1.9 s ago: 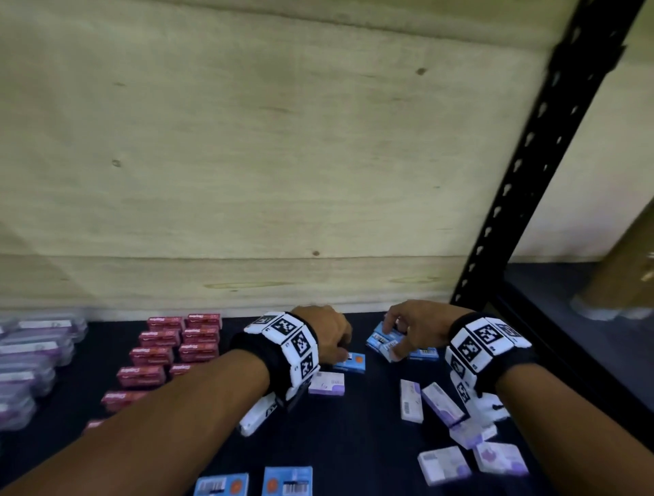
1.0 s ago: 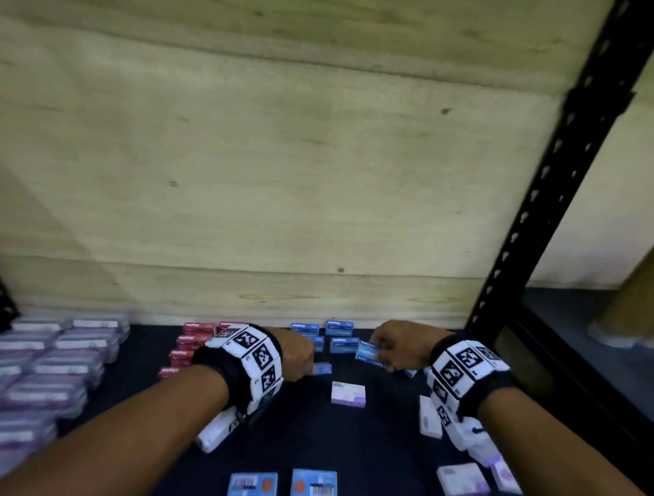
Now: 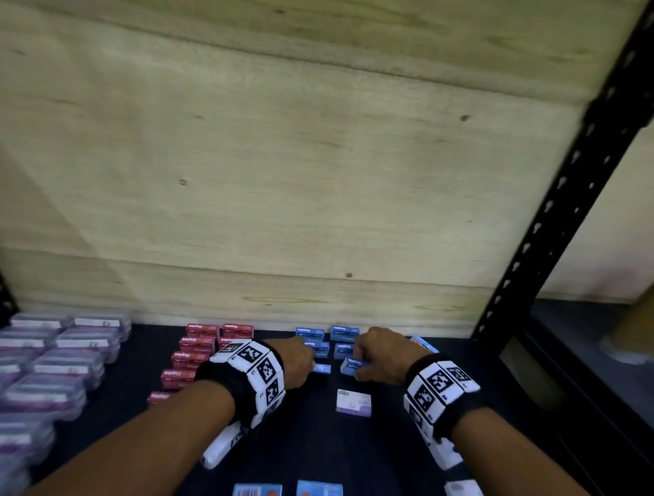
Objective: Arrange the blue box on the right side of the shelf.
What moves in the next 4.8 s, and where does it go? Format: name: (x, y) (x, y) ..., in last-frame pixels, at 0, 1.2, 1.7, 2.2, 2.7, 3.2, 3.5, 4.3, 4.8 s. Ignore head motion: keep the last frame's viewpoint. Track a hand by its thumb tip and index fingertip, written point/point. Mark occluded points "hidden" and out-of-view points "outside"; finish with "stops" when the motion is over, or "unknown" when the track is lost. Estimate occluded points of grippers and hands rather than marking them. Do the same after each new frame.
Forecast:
small white and purple box: (354, 403) (354, 403) (354, 403) (354, 403) (353, 403) (440, 394) (493, 413) (495, 418) (495, 418)
left hand: (304, 360)/(296, 361) (315, 370)/(323, 357) (303, 358)/(310, 349) (303, 368)/(306, 353) (306, 372)/(306, 357) (304, 365)/(306, 351) (305, 366)/(308, 352) (385, 348)/(377, 338) (417, 337)/(429, 335)
right hand: (357, 373)/(359, 361) (365, 372)/(365, 361) (367, 374)/(367, 363) (364, 375)/(365, 360) (363, 418)/(363, 390) (456, 413)/(452, 387) (504, 432)/(504, 410) (458, 395)/(449, 371) (456, 377)/(445, 369)

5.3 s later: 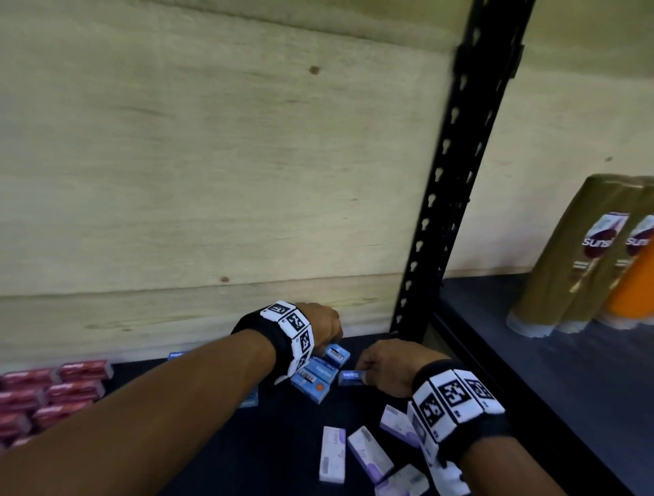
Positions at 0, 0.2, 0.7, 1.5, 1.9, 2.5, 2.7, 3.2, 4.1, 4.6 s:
small blue staple box: (336, 354) (334, 353) (270, 371) (164, 451) (156, 479) (169, 450) (163, 442) (163, 442) (150, 450) (150, 450)
small blue staple box: (352, 377) (357, 382) (330, 392) (244, 428) (239, 434) (233, 429) (228, 426) stops
left hand: (323, 347)/(330, 340) (321, 351)/(319, 341) (261, 364)/(250, 372) (163, 427)/(157, 434) (158, 430)/(155, 433) (151, 463)/(150, 449) (152, 434)/(152, 434) (152, 442)/(159, 417) (115, 474)/(110, 453) outside
right hand: (362, 373)/(355, 374) (365, 371)/(359, 373) (332, 375)/(333, 385) (252, 412)/(256, 414) (248, 421)/(256, 421) (249, 428)/(250, 412) (245, 423)/(247, 406) (241, 423)/(245, 407) (227, 457)/(254, 417) outside

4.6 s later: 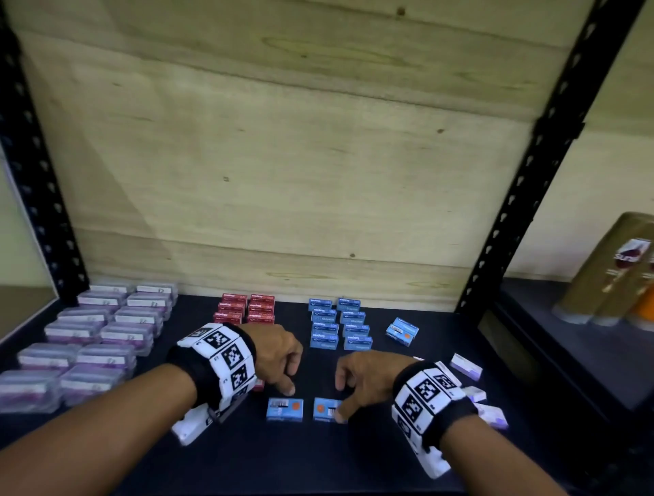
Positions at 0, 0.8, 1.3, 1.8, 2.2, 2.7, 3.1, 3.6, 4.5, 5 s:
small blue staple box: (285, 409) (289, 406) (326, 358) (330, 353) (334, 354) (327, 351) (316, 356) (324, 356) (329, 355) (329, 355)
small blue staple box: (327, 409) (339, 394) (359, 360) stops
small blue staple box: (406, 327) (406, 327) (406, 327) (406, 327) (406, 327) (406, 327) (406, 327) (406, 327) (406, 327) (423, 326)
left hand: (295, 393)/(291, 374) (279, 420)/(286, 394) (318, 352)/(315, 352) (324, 352)/(319, 343) (329, 353)/(332, 340) (323, 351)/(321, 343) (303, 355)/(302, 347) (316, 359)/(314, 347) (351, 324)/(346, 314) (386, 327)/(387, 314)
right hand: (336, 420)/(340, 390) (346, 401)/(345, 386) (365, 354)/(366, 358) (368, 349)/(365, 350) (370, 354)/(372, 351) (370, 357)/(372, 351) (371, 358)/(373, 350) (369, 360)/(369, 351) (424, 331)/(405, 313) (425, 338)/(422, 317)

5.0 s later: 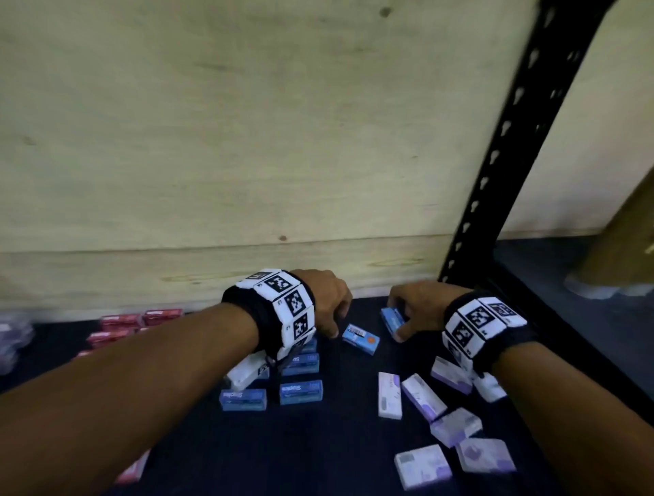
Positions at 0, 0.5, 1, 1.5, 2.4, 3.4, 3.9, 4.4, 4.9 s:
small blue staple box: (360, 339) (372, 332) (319, 333) (243, 437) (255, 418) (266, 414) (274, 413) stops
small blue staple box: (393, 322) (417, 316) (382, 343) (316, 435) (314, 446) (302, 436) (293, 448) stops
small red staple box: (133, 468) (133, 468) (133, 468) (133, 468) (133, 468) (133, 468) (133, 468) (132, 455) (102, 477)
left hand: (339, 336)/(342, 315) (369, 336)/(363, 320) (318, 327)/(311, 326) (232, 438)/(234, 429) (228, 423)/(240, 417) (231, 453)/(233, 400) (61, 456)/(75, 429) outside/(33, 483) outside/(66, 484)
right hand: (396, 339)/(392, 308) (410, 331)/(425, 313) (400, 360)/(365, 331) (331, 438)/(323, 412) (328, 452)/(327, 431) (318, 442)/(322, 412) (189, 447)/(197, 416) outside/(141, 432) outside/(104, 489)

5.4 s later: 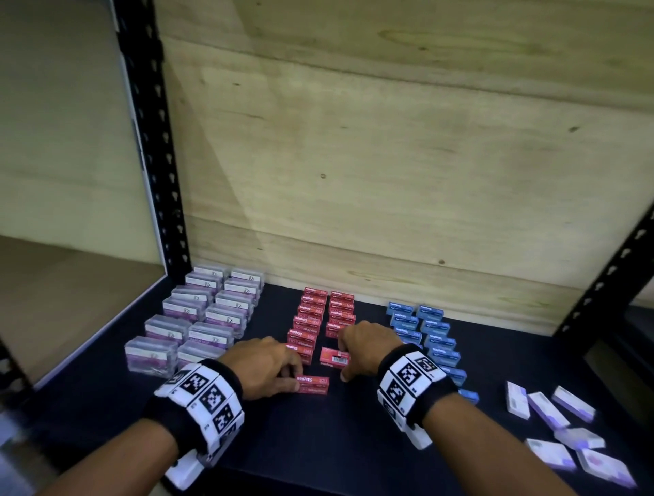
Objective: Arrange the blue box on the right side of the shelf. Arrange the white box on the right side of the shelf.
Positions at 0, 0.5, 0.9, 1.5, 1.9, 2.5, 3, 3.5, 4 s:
small white and purple box: (517, 400) (517, 400) (517, 400) (517, 400) (517, 400) (517, 400) (519, 399) (518, 393) (518, 385)
small white and purple box: (548, 410) (548, 410) (548, 410) (548, 410) (548, 410) (548, 410) (546, 405) (558, 400) (561, 404)
small red staple box: (313, 385) (313, 384) (319, 382) (333, 367) (337, 363) (337, 355) stops
small red staple box: (334, 358) (334, 351) (339, 344) (340, 346) (341, 346) (339, 339) stops
left hand: (304, 385)/(301, 376) (303, 383)/(303, 375) (314, 374)/(312, 364) (327, 360)/(324, 349) (336, 356)/(330, 341) (486, 371)/(475, 360) (523, 413)/(518, 385) (509, 405)/(520, 379) (517, 389)/(523, 373)
right hand: (343, 378)/(349, 353) (345, 356)/(349, 352) (350, 341)/(357, 343) (350, 340)/(352, 342) (358, 342)/(355, 339) (547, 369)/(541, 363) (544, 424)/(556, 406) (559, 415)/(560, 406) (568, 417)/(560, 400)

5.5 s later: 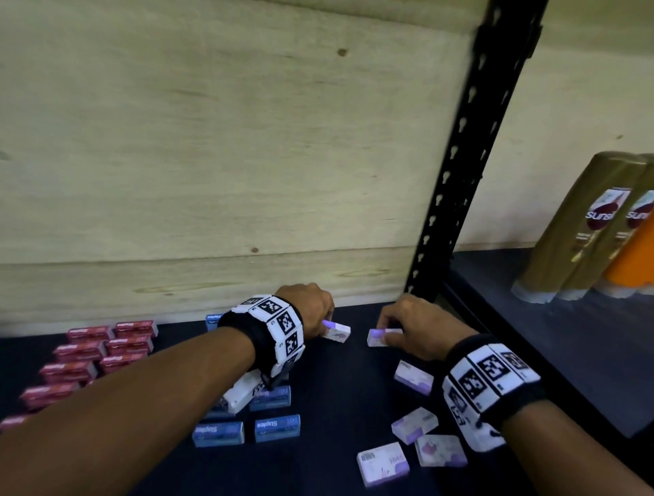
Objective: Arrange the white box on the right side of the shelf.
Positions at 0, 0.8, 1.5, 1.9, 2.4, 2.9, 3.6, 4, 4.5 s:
small white and purple box: (414, 376) (414, 376) (412, 376) (408, 377) (411, 371) (414, 382) (380, 335) (371, 325) (368, 327)
small white and purple box: (335, 330) (327, 311) (330, 314) (330, 314) (330, 314) (330, 314) (330, 314) (330, 314) hidden
small white and purple box: (383, 337) (360, 310) stops
small white and purple box: (382, 464) (382, 464) (387, 460) (386, 466) (381, 464) (387, 472) (338, 339) (337, 329) (343, 329)
left hand: (329, 327)/(327, 319) (319, 310)/(314, 294) (381, 476)/(366, 436) (374, 482)/(367, 443) (374, 487)/(370, 449) outside/(394, 461) (326, 337)/(330, 325) (326, 330)/(324, 315) (331, 332)/(330, 314)
right hand: (381, 336)/(380, 333) (368, 305)/(362, 293) (406, 384)/(407, 368) (416, 396)/(408, 373) (400, 359)/(400, 354) (407, 363)/(404, 364) (390, 334)/(386, 326) (381, 324)/(378, 312) (376, 326)/(374, 313)

